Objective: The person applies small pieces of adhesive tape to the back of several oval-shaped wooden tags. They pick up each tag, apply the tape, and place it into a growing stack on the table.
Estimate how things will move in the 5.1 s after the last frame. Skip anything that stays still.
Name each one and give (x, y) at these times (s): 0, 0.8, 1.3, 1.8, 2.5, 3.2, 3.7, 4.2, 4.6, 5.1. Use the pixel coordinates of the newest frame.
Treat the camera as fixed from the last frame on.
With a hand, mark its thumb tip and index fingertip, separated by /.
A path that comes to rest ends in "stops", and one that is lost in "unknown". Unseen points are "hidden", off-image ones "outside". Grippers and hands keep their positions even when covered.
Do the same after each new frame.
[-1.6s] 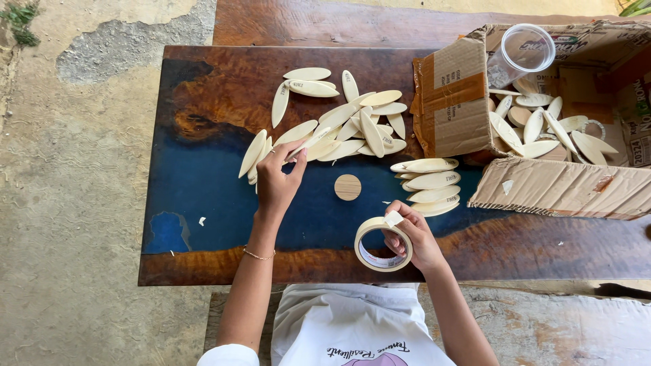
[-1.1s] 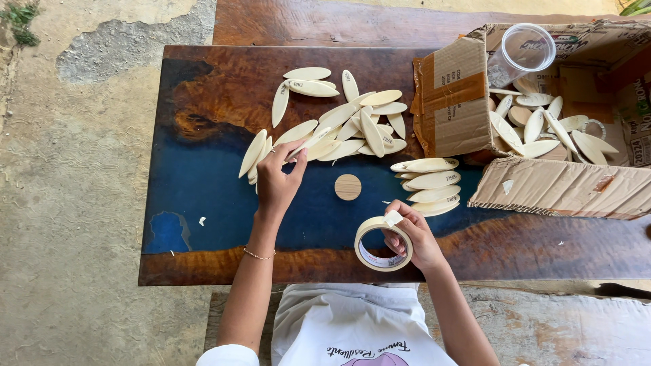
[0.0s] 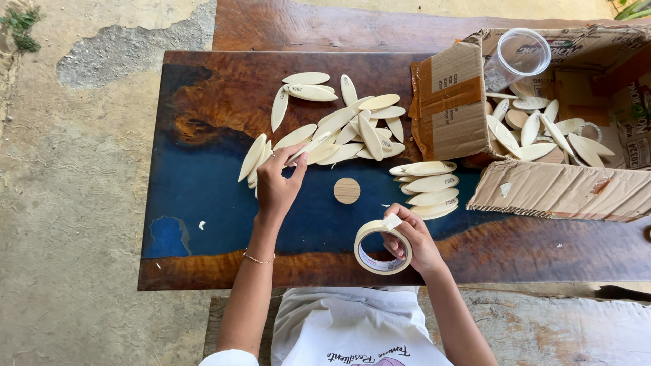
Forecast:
open cardboard box: (563, 120) (563, 120) (563, 120) (563, 120) (592, 114) (576, 112) stops
oval wooden tag: (309, 147) (311, 143) (301, 133) (434, 164) (498, 140) (431, 150) (427, 149) (427, 149) (427, 149) hidden
oval wooden tag: hidden hidden hidden hidden hidden (320, 154) (318, 153) (318, 151) (408, 157) (427, 154)
left hand: (304, 153)/(304, 146) (305, 152)/(302, 138) (293, 147)/(291, 132) (415, 165)/(420, 155) (480, 133)/(482, 130) (422, 166)/(429, 161) (308, 168)/(311, 154) (300, 159)/(303, 144) (395, 168)/(394, 150) (412, 158)/(416, 151)

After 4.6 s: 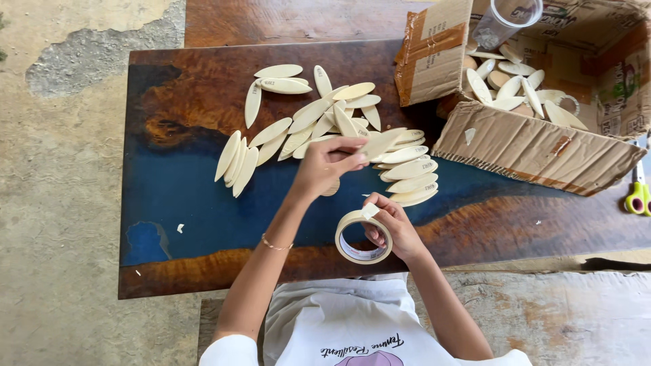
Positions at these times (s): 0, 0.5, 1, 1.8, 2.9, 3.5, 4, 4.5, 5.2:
roll of masking tape: (363, 237) (364, 237) (363, 237) (364, 238) (349, 240) stops
oval wooden tag: (379, 145) (400, 141) stops
oval wooden tag: (316, 146) (316, 146) (317, 143) (401, 152) (409, 157) stops
oval wooden tag: (346, 124) (346, 124) (346, 124) (346, 124) (346, 124) (327, 120) (210, 144) (221, 139) hidden
left hand: (367, 158)/(366, 139) (386, 147)/(390, 139) (307, 148)/(312, 137) (388, 157)/(388, 142) (317, 138)/(328, 127) (333, 145)/(340, 122) (221, 153)/(201, 143) (265, 167)/(225, 129) (261, 165)/(235, 132)
right hand: (370, 209)/(363, 210) (370, 209)/(363, 209) (370, 209)/(363, 210) (370, 210)/(364, 210) (333, 212)/(330, 220) stops

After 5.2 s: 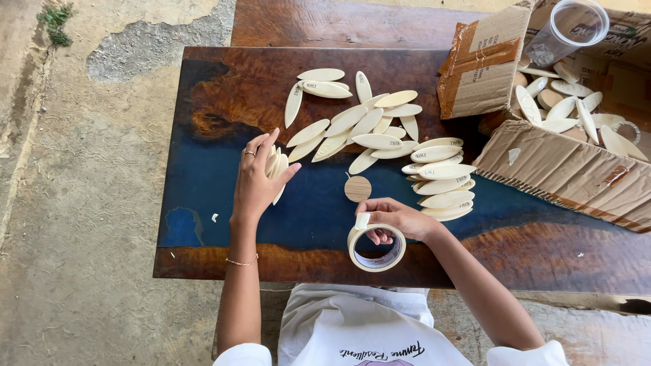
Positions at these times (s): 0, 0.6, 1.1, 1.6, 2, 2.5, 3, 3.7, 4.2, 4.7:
oval wooden tag: (376, 141) (376, 141) (379, 140) (442, 159) stops
oval wooden tag: (395, 150) (395, 150) (395, 150) (395, 149) (396, 148) (396, 147) (385, 148) (255, 159) (261, 156) (261, 158)
left hand: (299, 165)/(278, 131) (350, 151)/(352, 133) (370, 155)/(377, 129) (434, 171)/(445, 145) (430, 159)/(435, 146) (382, 161)/(386, 146) (370, 159)/(377, 138) (251, 177)/(239, 168) (258, 170)/(252, 159) (362, 171)/(365, 157)

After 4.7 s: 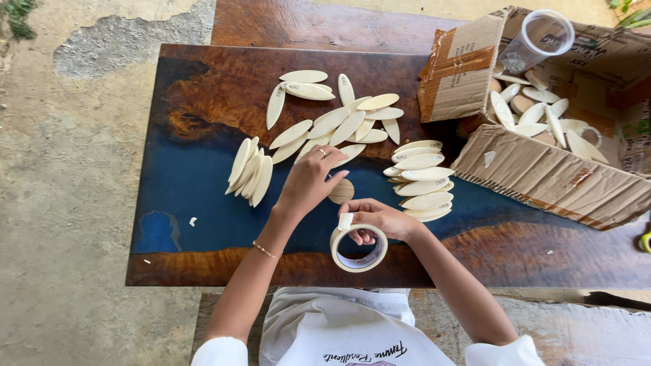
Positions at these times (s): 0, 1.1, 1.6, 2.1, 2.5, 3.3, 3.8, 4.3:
oval wooden tag: (346, 156) (413, 150) stops
oval wooden tag: (347, 128) (347, 128) (348, 127) (354, 119) (331, 115) (248, 140) stops
left hand: (343, 173)/(346, 159) (407, 153)/(409, 140) (400, 131)/(408, 124) (342, 130)/(345, 120) (324, 128)/(320, 116) (247, 139)/(237, 138) (296, 145)/(297, 130) (294, 125)/(291, 114)

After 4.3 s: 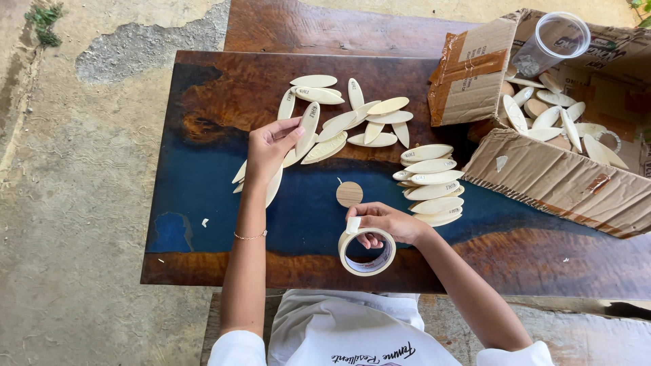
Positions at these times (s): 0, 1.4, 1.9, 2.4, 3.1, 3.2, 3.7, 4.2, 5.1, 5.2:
oval wooden tag: (307, 128) (430, 161) (430, 161) (430, 161) hidden hidden hidden hidden hidden hidden
oval wooden tag: (336, 127) (340, 121) (341, 122) (415, 154) (432, 167) stops
yellowish oval wooden tag: (324, 147) (324, 147) (324, 147) (324, 147) (324, 147) (324, 147) (331, 143) (326, 136) (250, 144) (252, 146)
left hand: (303, 128)/(301, 118) (335, 133)/(338, 116) (331, 124)/(334, 113) (407, 153)/(415, 140) (424, 159)/(429, 155) (413, 156)/(417, 151) (327, 155)/(331, 140) (328, 142)/(327, 130) (242, 141)/(241, 135) (244, 144)/(244, 139)

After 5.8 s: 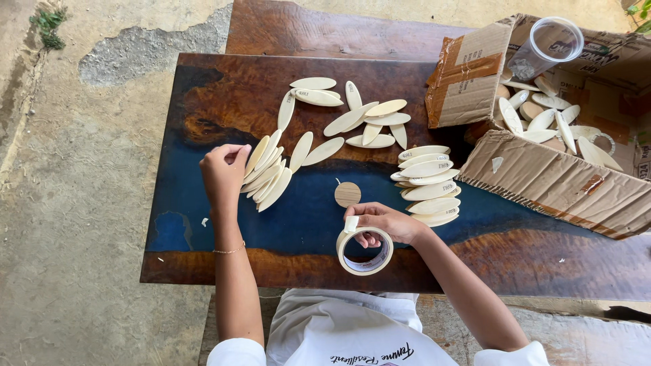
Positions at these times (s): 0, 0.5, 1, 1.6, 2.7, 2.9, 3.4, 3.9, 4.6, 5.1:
oval wooden tag: (323, 151) (323, 151) (329, 150) (312, 142) (430, 150) (430, 149) (422, 142) stops
oval wooden tag: (344, 122) (344, 122) (344, 122) (344, 122) (344, 122) (344, 122) (349, 121) (336, 112) (255, 141) (259, 147)
left hand: (245, 147)/(244, 147) (38, 351)/(52, 365) (327, 160)/(332, 150) (312, 141)/(309, 125) (434, 162)/(434, 143) (438, 149)/(434, 143) (338, 136)/(346, 118) (331, 122)/(334, 111) (249, 149)/(247, 141) (259, 161)/(249, 147)

